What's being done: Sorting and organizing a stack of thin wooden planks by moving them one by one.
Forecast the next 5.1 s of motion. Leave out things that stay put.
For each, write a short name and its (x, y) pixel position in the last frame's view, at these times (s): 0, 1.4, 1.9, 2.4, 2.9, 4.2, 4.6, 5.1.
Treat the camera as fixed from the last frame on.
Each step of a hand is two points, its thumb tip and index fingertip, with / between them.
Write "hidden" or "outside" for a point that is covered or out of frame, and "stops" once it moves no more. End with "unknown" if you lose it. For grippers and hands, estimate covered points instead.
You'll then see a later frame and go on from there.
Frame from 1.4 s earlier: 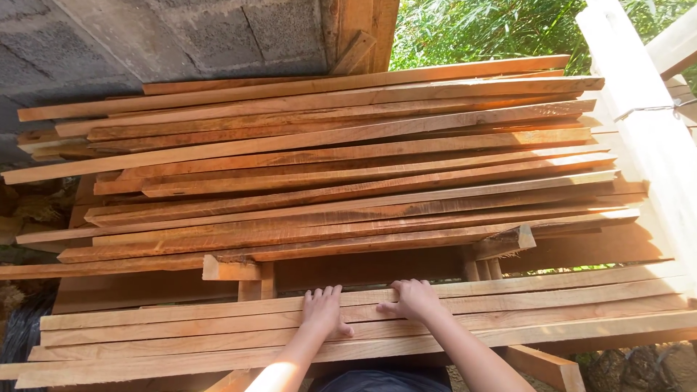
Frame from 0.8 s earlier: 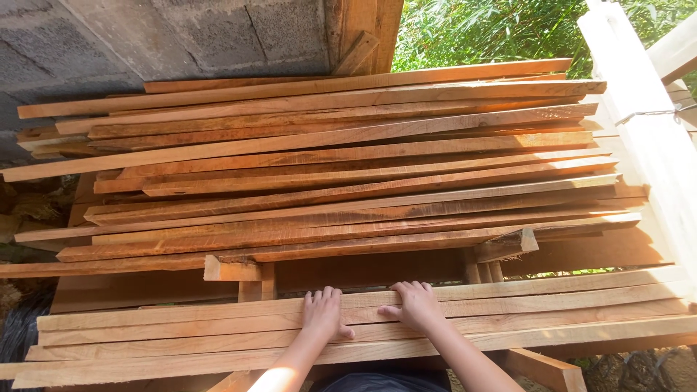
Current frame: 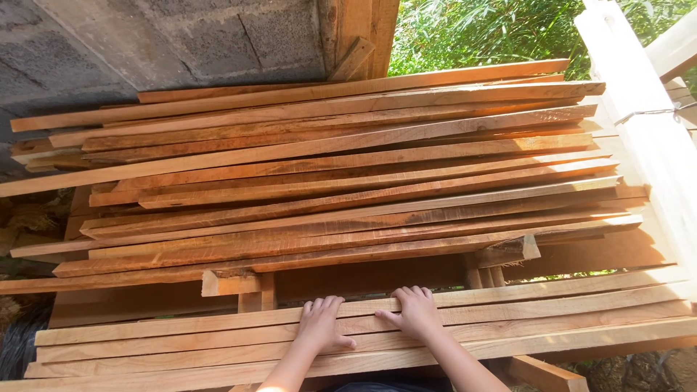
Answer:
dark reddish-brown wooden plank: (357, 197) (355, 213) (356, 220) (360, 294) (366, 339) stops
left hand: (354, 349)/(339, 298) (310, 228)/(296, 207) (301, 235)/(296, 222) (303, 300)/(305, 286) (331, 351)/(317, 335) (356, 365)/(341, 304) (355, 362)/(341, 298) (358, 366)/(344, 298)
right hand: (376, 312)/(396, 301) (391, 218)/(398, 195) (403, 226)/(407, 209) (399, 310)/(417, 280) (395, 341)/(403, 328) (391, 354)/(395, 339) (384, 354)/(390, 333) (389, 354)/(390, 334)

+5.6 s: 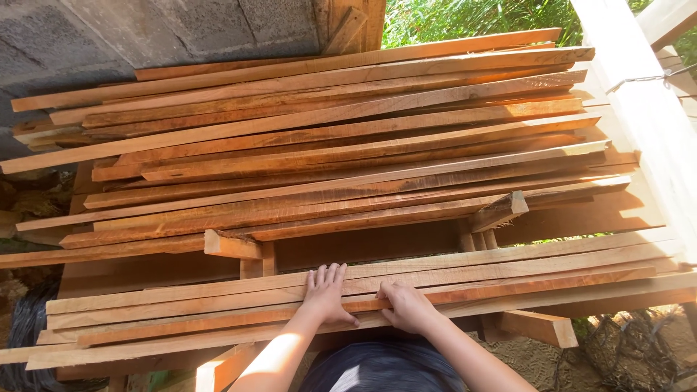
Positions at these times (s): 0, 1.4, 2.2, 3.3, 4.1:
pale long wooden plank: (365, 270) (365, 270) (365, 270) (365, 270) (357, 255)
left hand: (355, 326)/(340, 263) (355, 322)/(343, 262) (355, 322)/(342, 261) (354, 322)/(342, 258) (345, 264)/(341, 251)
right hand: (386, 309)/(385, 299) (372, 306)/(373, 288) (372, 299)/(372, 292) (371, 306)/(372, 288) (368, 305)/(371, 284)

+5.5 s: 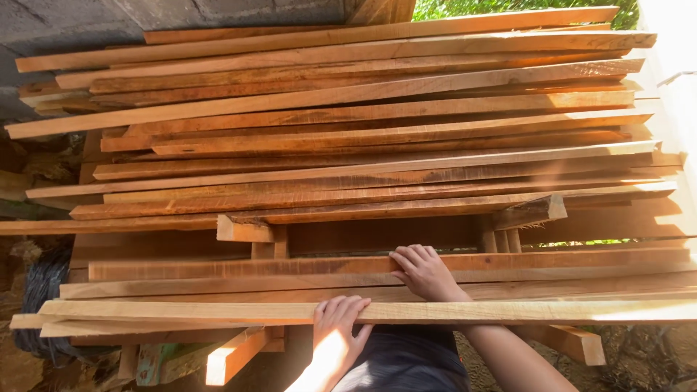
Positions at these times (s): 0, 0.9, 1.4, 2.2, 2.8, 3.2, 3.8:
pale long wooden plank: (372, 313) (380, 295) stops
left hand: (372, 323)/(368, 300) (375, 284)/(359, 255) (371, 283)/(357, 260) (368, 282)/(361, 254) (369, 284)/(368, 261) (369, 286)/(360, 251) (369, 282)/(355, 247)
right hand: (391, 272)/(392, 251) (389, 269)/(391, 254) (397, 322)/(403, 279) (408, 273)/(417, 260) (403, 271)/(404, 260) (405, 270)/(403, 254) (403, 260)/(403, 249)

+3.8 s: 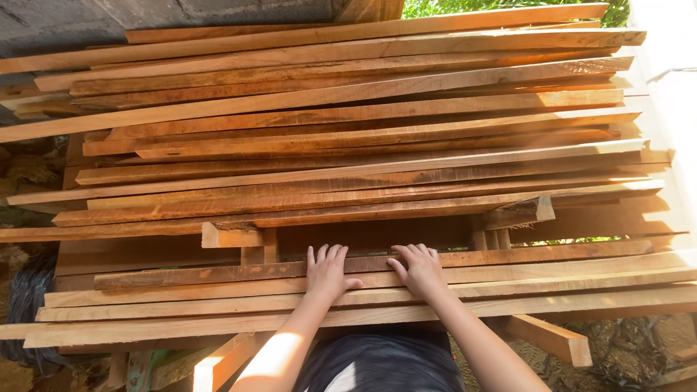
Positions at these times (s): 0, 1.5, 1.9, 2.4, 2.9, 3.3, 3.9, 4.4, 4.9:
left hand: (360, 284)/(345, 249) (354, 285)/(345, 255) (355, 285)/(342, 258) (355, 285)/(343, 260) (354, 286)/(341, 263) (352, 284)/(342, 264) (345, 283)/(343, 264) (344, 283)/(340, 265) (346, 282)/(342, 257)
right hand: (392, 262)/(392, 250) (387, 266)/(394, 255) (386, 274)/(394, 260) (385, 268)/(391, 257) (383, 270)/(390, 258) (382, 275)/(391, 257) (380, 278)/(386, 251) (387, 311)/(379, 294) (384, 307)/(384, 292)

